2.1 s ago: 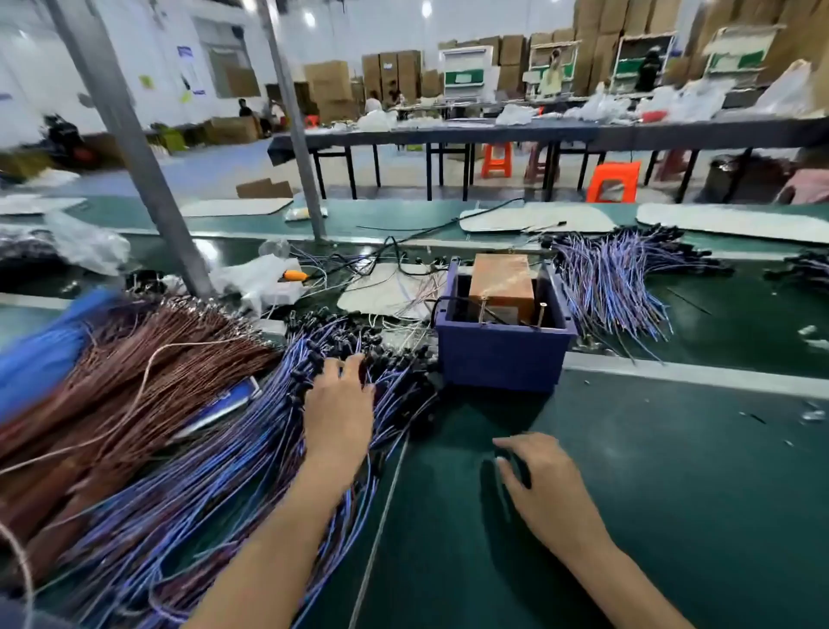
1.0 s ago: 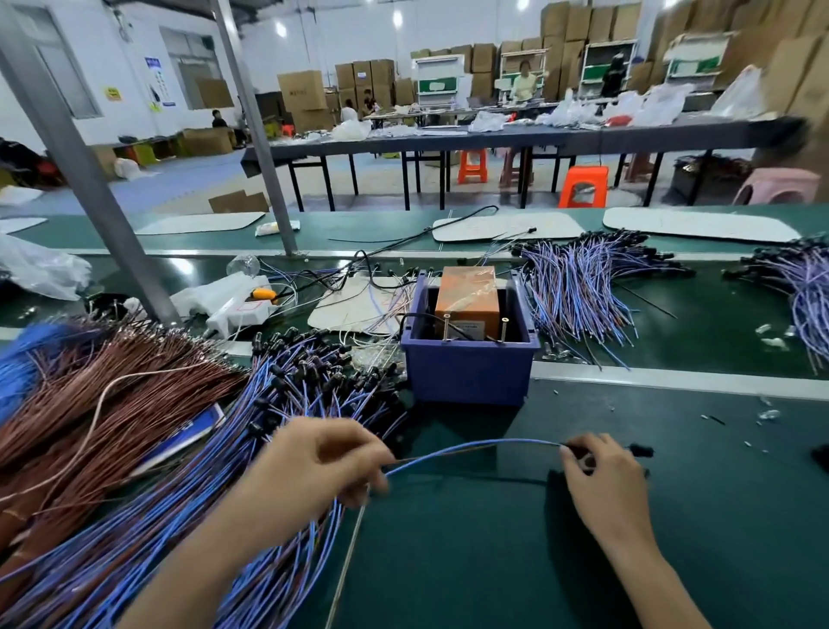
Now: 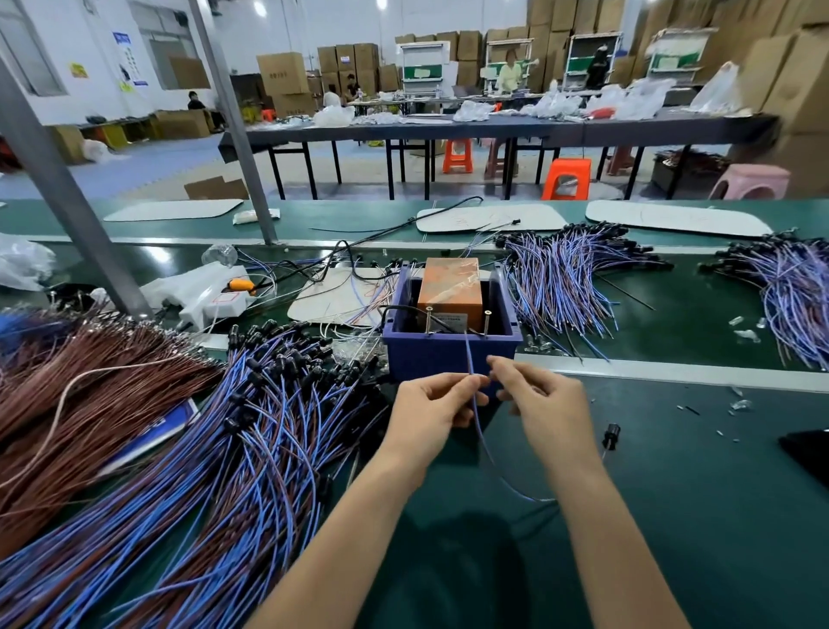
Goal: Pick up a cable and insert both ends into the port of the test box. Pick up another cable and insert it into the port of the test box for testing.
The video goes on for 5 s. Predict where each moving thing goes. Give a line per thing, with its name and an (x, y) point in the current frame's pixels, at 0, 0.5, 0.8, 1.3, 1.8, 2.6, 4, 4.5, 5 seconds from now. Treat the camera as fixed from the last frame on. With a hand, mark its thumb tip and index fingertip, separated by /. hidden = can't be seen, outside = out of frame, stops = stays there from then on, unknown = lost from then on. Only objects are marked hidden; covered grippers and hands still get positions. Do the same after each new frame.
blue and brown cable with black socket: (503, 477) (499, 463) (500, 454) (500, 452) (503, 467) (507, 537) stops
blue and brown cable with black socket: hidden hidden hidden hidden hidden hidden (513, 471) (508, 444) (497, 452)
left hand: (478, 379)/(490, 381) (458, 370)/(470, 376) (445, 360)/(460, 371) (435, 360)/(450, 370) (446, 380)/(459, 395) (351, 393)/(340, 385) (394, 407)/(400, 404) (426, 369)/(431, 366) (434, 359)/(442, 361)
right hand: (496, 363)/(486, 360) (493, 357)/(483, 361) (489, 355)/(480, 361) (491, 357)/(480, 360) (475, 368)/(465, 377) (528, 448)/(544, 402) (564, 418)/(574, 424) (444, 381)/(441, 389) (485, 363)/(477, 373)

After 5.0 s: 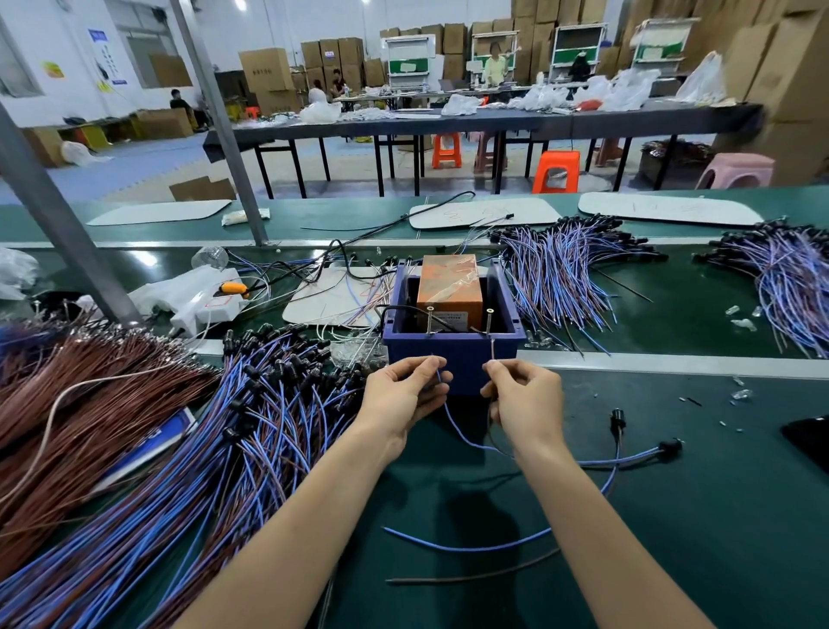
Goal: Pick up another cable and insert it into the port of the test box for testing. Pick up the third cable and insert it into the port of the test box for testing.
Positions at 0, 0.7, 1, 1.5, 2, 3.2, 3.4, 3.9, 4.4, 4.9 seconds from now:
blue and brown cable with black socket: (508, 454) (501, 450) (499, 450) (501, 451) (488, 474) (494, 521) stops
blue and brown cable with black socket: hidden hidden hidden hidden hidden (322, 441) (395, 468) (460, 450) (486, 492) (497, 490)
left hand: (437, 359)/(446, 361) (432, 343)/(441, 345) (436, 342)/(442, 346) (434, 341)/(441, 345) (423, 382)/(433, 372) (341, 410)/(336, 384) (412, 449)/(415, 434) (409, 475)/(414, 482) (395, 454)/(399, 455) (440, 415)/(433, 406)
right hand: (489, 361)/(481, 372) (493, 353)/(483, 361) (497, 351)/(484, 358) (490, 355)/(479, 366) (421, 398)/(414, 405) (442, 447)/(430, 460) (430, 402)/(411, 411) (570, 356)/(548, 363) (566, 410)/(592, 435) (441, 417)/(428, 404)

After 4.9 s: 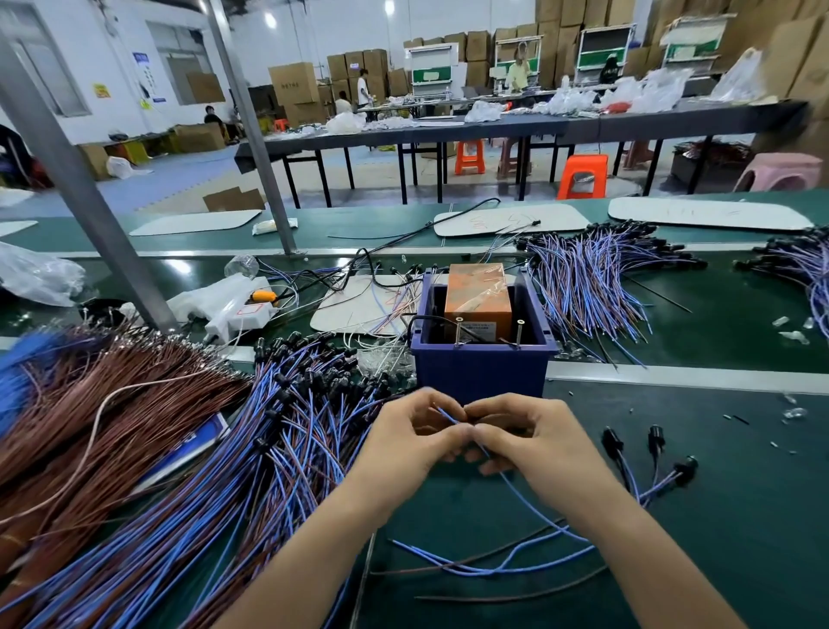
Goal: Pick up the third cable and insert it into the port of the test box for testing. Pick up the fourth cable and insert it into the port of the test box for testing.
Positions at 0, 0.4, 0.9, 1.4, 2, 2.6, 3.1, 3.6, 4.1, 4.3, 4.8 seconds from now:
blue and brown cable with black socket: (531, 508) (528, 497) (523, 488) (523, 493) (527, 502) (506, 541) stops
blue and brown cable with black socket: hidden hidden hidden hidden hidden hidden (393, 435) (514, 452) (530, 497) (545, 491) (546, 490)
left hand: (470, 429)/(464, 419) (465, 391)/(467, 395) (463, 358)/(470, 364) (464, 365)/(470, 371) (460, 374)/(470, 374) (342, 428)/(345, 395) (417, 398)/(413, 383) (436, 464)/(440, 464) (453, 448)/(457, 447) (483, 418)/(490, 412) (484, 373)/(488, 376)
right hand: (471, 431)/(458, 417) (500, 406)/(495, 395) (532, 391)/(521, 376) (525, 394)/(515, 378) (505, 416)/(492, 387) (455, 491)/(446, 499) (447, 403)/(429, 421) (615, 383)/(593, 382) (596, 403)/(600, 408) (490, 430)/(482, 421) (515, 393)/(510, 392)

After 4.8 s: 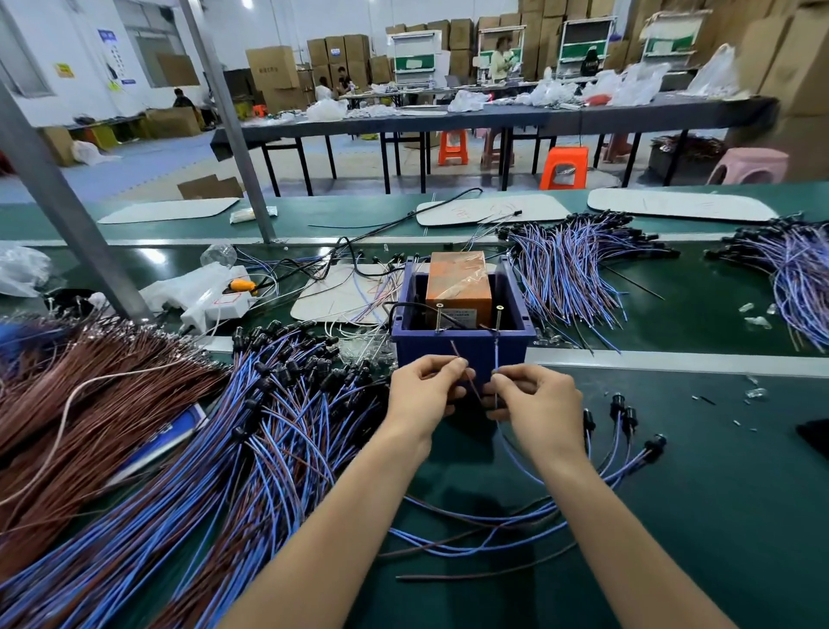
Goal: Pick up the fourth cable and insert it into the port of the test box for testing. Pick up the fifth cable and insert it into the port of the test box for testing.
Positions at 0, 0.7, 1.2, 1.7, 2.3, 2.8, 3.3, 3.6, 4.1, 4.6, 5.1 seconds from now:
blue and brown cable with black socket: (523, 469) (527, 461) (530, 463) (530, 460) (531, 460) (535, 461) (506, 515) hidden hidden hidden hidden
blue and brown cable with black socket: hidden hidden hidden hidden hidden hidden hidden hidden (344, 419) (451, 381) (500, 450)
left hand: (464, 358)/(468, 361) (447, 346)/(454, 348) (444, 345)/(449, 347) (443, 346)/(450, 350) (438, 346)/(447, 352) (443, 363)/(448, 363) (395, 442)/(394, 426) (408, 476)/(419, 463) (377, 370)/(381, 358) (382, 408)/(388, 407) (394, 391)/(404, 386)
right hand: (494, 377)/(489, 376) (504, 363)/(494, 357) (512, 363)/(503, 356) (505, 359)/(495, 353) (510, 359)/(501, 349) (484, 381)/(474, 378) (425, 498)/(429, 471) (432, 501)/(415, 490) (405, 402)/(397, 401) (571, 335)/(547, 341) (576, 372)/(574, 382)

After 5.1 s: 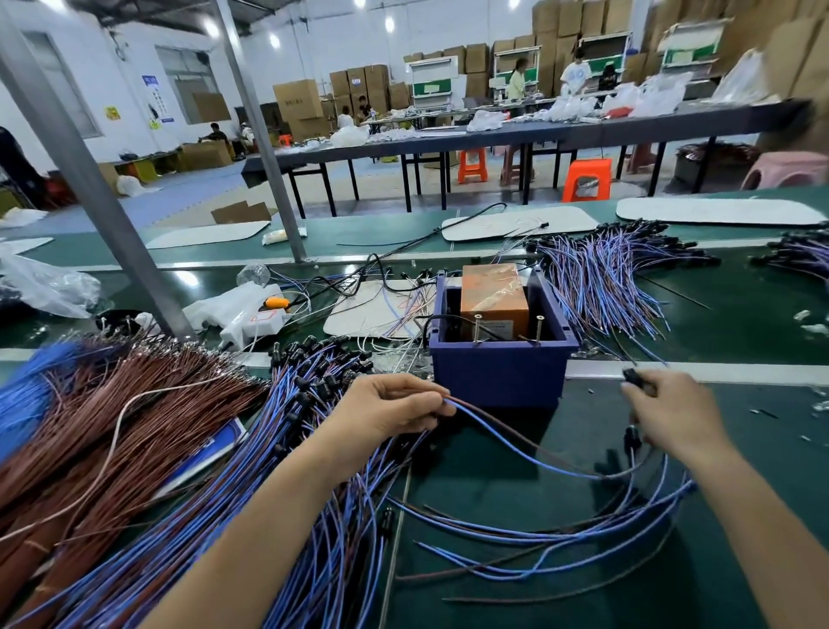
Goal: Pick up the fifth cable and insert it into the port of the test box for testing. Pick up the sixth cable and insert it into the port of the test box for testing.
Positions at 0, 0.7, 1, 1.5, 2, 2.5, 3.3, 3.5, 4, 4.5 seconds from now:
blue and brown cable with black socket: (551, 467) (549, 452) (535, 442) (531, 447) (527, 448) (534, 472) (532, 536) stops
blue and brown cable with black socket: hidden hidden hidden hidden hidden hidden hidden (316, 445) (499, 451) (572, 479)
left hand: (439, 404)/(449, 399) (508, 377)/(500, 373) (492, 364)/(496, 366) (489, 369)/(497, 369) (488, 372)/(497, 370) (420, 399)/(440, 403) (348, 430)/(351, 420) (333, 428)/(344, 396) (497, 457)/(503, 445) (465, 483)/(472, 486)
right hand: (625, 384)/(624, 396) (520, 384)/(514, 377) (543, 393)/(542, 365) (543, 392)/(544, 365) (527, 398)/(520, 383) (541, 488)/(534, 483) (550, 512)/(523, 485) (528, 508)/(509, 497) (511, 391)/(489, 400) (711, 392)/(683, 393)

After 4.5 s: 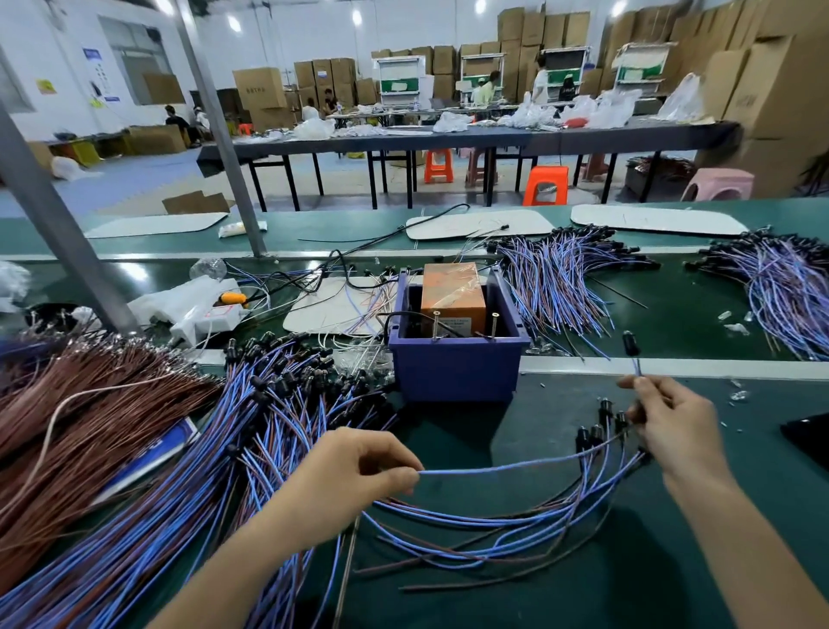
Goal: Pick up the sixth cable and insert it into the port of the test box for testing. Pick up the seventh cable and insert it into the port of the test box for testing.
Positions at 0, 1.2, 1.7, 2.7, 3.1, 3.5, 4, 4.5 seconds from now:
blue and brown cable with black socket: (518, 466) (511, 460) (520, 461) (497, 518) stops
blue and brown cable with black socket: hidden hidden hidden hidden (419, 431) (506, 442) (500, 488) (522, 484)
left hand: (417, 473)/(424, 475) (448, 360)/(453, 360) (438, 353)/(443, 352) (305, 405)/(309, 386) (430, 422)/(430, 411) (443, 482)/(459, 497) (435, 447)/(435, 449) (462, 375)/(467, 377)
right hand: (641, 383)/(618, 384) (496, 367)/(484, 375) (498, 364)/(487, 376) (459, 439)/(449, 445) (432, 389)/(411, 392) (577, 340)/(565, 346) (595, 421)/(606, 436) (488, 396)/(483, 401)

